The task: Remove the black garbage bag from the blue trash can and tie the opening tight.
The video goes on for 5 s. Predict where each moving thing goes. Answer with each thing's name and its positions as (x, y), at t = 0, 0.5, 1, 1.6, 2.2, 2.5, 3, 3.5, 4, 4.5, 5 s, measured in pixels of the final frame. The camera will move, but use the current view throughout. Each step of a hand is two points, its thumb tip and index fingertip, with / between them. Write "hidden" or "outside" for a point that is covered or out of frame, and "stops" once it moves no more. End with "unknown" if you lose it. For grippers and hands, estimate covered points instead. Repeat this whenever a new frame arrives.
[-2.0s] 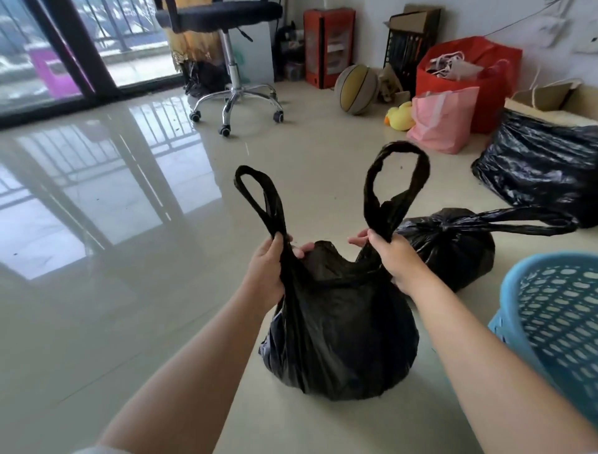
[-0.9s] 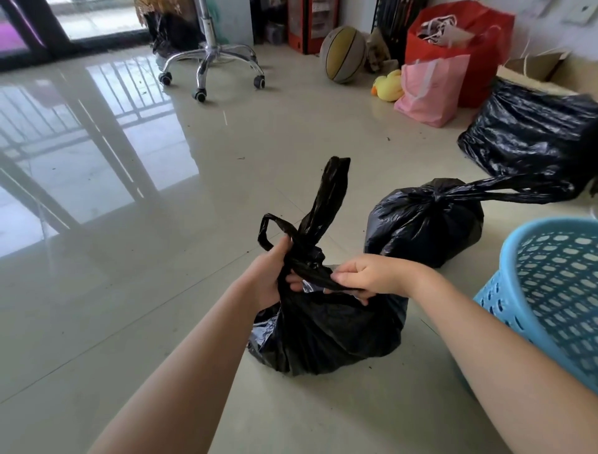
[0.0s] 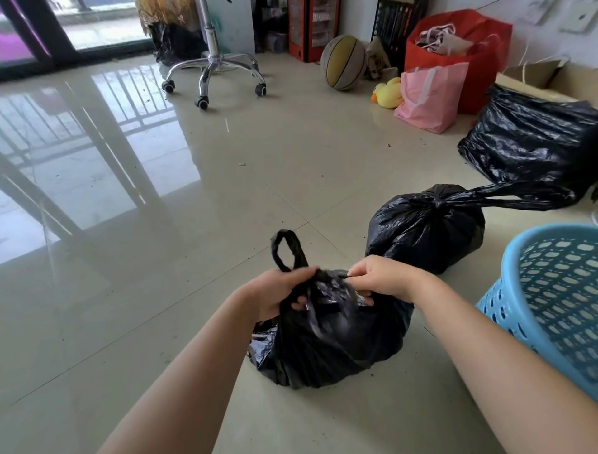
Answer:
black garbage bag: (329, 332) (328, 323) (329, 332) (328, 317) (321, 331) (322, 328) (327, 325) (327, 340) (339, 349) (333, 346) (342, 348)
left hand: (321, 270)/(317, 286) (292, 248)/(289, 237) (289, 264)/(295, 254) (243, 209)/(259, 229) (247, 271)/(239, 294) (214, 254)/(220, 265) (259, 256)/(275, 264) (304, 285)/(312, 287) (330, 290)/(334, 292) (332, 284)/(316, 298) (327, 286)/(341, 286)
right hand: (334, 284)/(350, 297) (335, 254)/(330, 267) (331, 275)/(317, 279) (376, 186)/(381, 213) (377, 269)/(399, 288) (388, 269)/(409, 257) (366, 248)/(355, 261) (348, 265)/(350, 277) (360, 271)/(361, 284) (373, 281)/(360, 268) (355, 283)/(359, 292)

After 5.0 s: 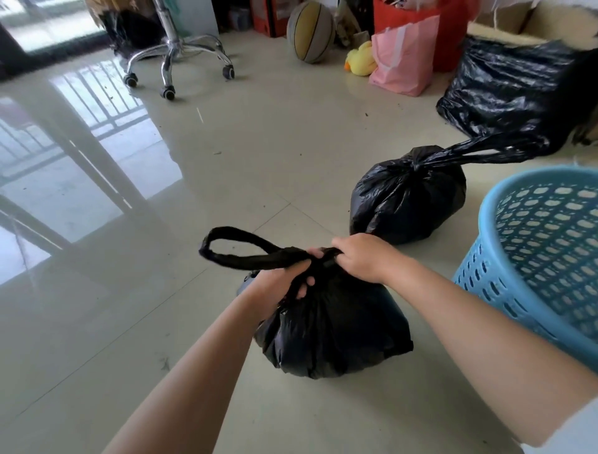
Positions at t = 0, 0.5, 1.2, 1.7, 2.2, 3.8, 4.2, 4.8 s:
black garbage bag: (329, 320) (340, 319) (308, 301) (314, 329) (311, 322) (314, 335) (316, 339) (318, 324)
left hand: (308, 261)/(321, 259) (313, 263)/(330, 276) (289, 285)/(273, 272) (279, 273)/(279, 263) (269, 260)/(279, 256) (231, 221)/(235, 255) (249, 257)/(245, 278) (308, 185)/(305, 185)
right hand: (337, 255)/(342, 263) (327, 238)/(340, 247) (332, 279)/(330, 286) (312, 274)/(303, 279) (311, 274)/(309, 280) (322, 269)/(323, 268) (340, 297)/(345, 300) (374, 220)/(382, 222)

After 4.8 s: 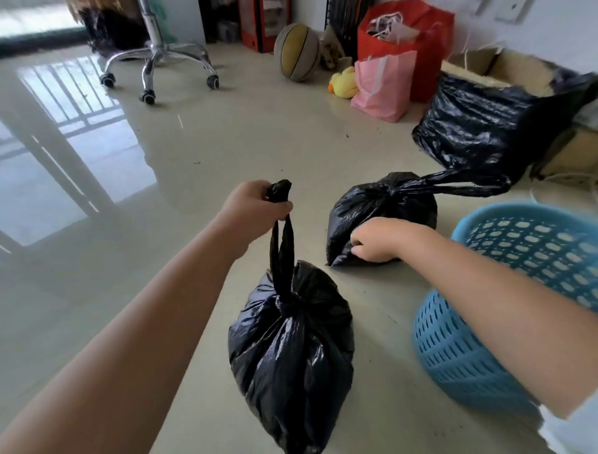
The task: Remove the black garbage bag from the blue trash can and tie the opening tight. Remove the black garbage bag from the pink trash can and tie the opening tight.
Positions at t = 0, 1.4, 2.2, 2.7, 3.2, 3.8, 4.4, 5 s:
black garbage bag: (292, 354) (305, 298) hidden hidden hidden hidden hidden hidden
left hand: (288, 207)/(285, 208) (272, 142)/(278, 153) unknown
right hand: (352, 244)/(359, 246) (374, 111)/(361, 117) unknown

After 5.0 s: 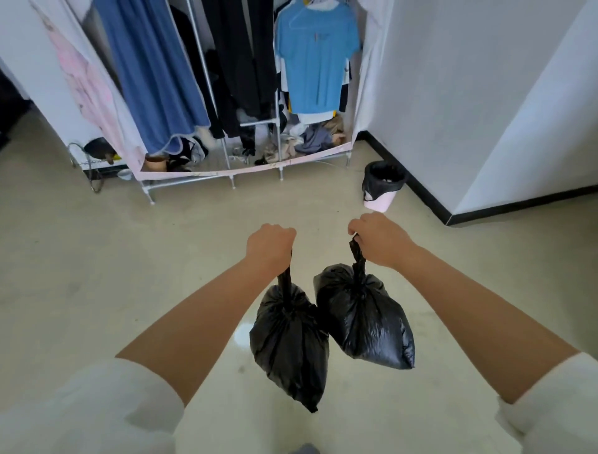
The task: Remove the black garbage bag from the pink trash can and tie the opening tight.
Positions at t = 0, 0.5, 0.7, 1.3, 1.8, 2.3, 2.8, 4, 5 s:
black garbage bag: (290, 342) (318, 222) (323, 198) (327, 176) (318, 181) (312, 191) stops
black garbage bag: (366, 316) (367, 219) (363, 199) (357, 171) (339, 174) (336, 185) (340, 189) stops
left hand: (279, 239)/(283, 241) (330, 135)/(333, 136) (334, 125)/(336, 126) (331, 118)/(331, 119) (320, 144)/(320, 143) (324, 162)/(322, 160) (361, 151)/(357, 152) (388, 183)/(385, 187) (389, 181)/(384, 182)
right hand: (360, 232)/(352, 227) (374, 137)/(368, 137) (372, 126)/(368, 124) (355, 119)/(351, 120) (343, 141)/(341, 141) (343, 157)/(341, 158) (375, 148)/(371, 149) (392, 185)/(392, 186) (395, 171)/(396, 173)

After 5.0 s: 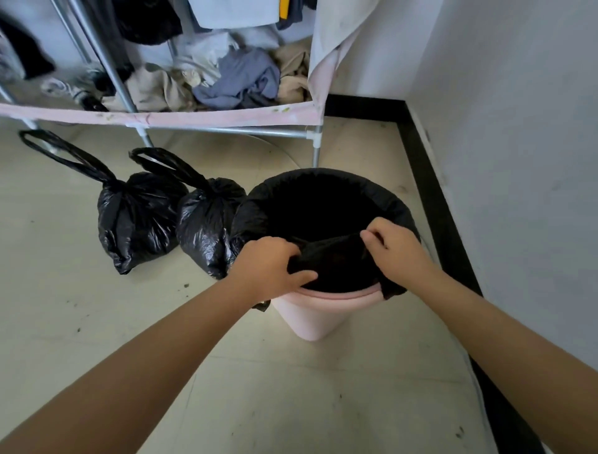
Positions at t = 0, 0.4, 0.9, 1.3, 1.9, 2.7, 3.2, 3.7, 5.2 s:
black garbage bag: (325, 229) (322, 227) (328, 227) (333, 232) (327, 235) (200, 99) outside (52, 346) (51, 364)
left hand: (312, 266)/(297, 259) (222, 233)/(221, 219) (242, 186)/(253, 183) (280, 182)/(260, 196) (221, 81)/(229, 89) unknown
right hand: (358, 229)/(361, 242) (400, 248)/(398, 218) (438, 205)/(430, 203) (413, 197)/(426, 214) (438, 91)/(429, 94) unknown

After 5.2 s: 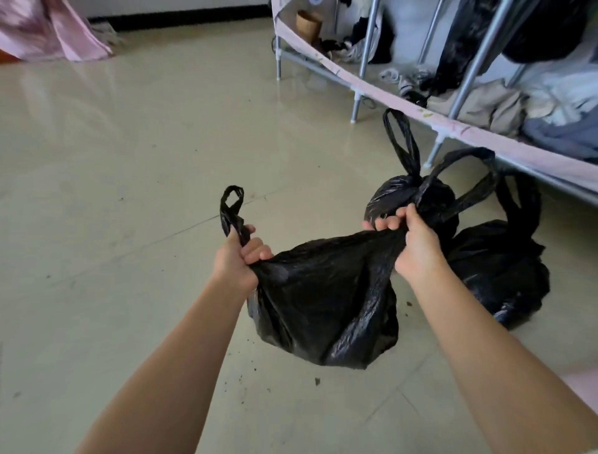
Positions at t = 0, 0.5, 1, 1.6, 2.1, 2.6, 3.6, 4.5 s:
black garbage bag: (324, 300) (323, 329) (334, 340) (347, 326) (349, 322) (327, 320) (337, 311) (351, 354)
left hand: (239, 220)/(250, 234) (310, 264)/(301, 281) (321, 253)/(337, 287) (304, 249)/(301, 240) (288, 220)/(297, 247) (252, 262)/(240, 285) (283, 249)/(297, 262) (325, 301)/(335, 316)
right hand: (406, 204)/(398, 216) (335, 243)/(348, 261) (346, 302)/(352, 312) (348, 259)/(340, 261) (399, 203)/(391, 219) (421, 250)/(430, 271) (395, 255)/(384, 260) (364, 279)/(365, 285)

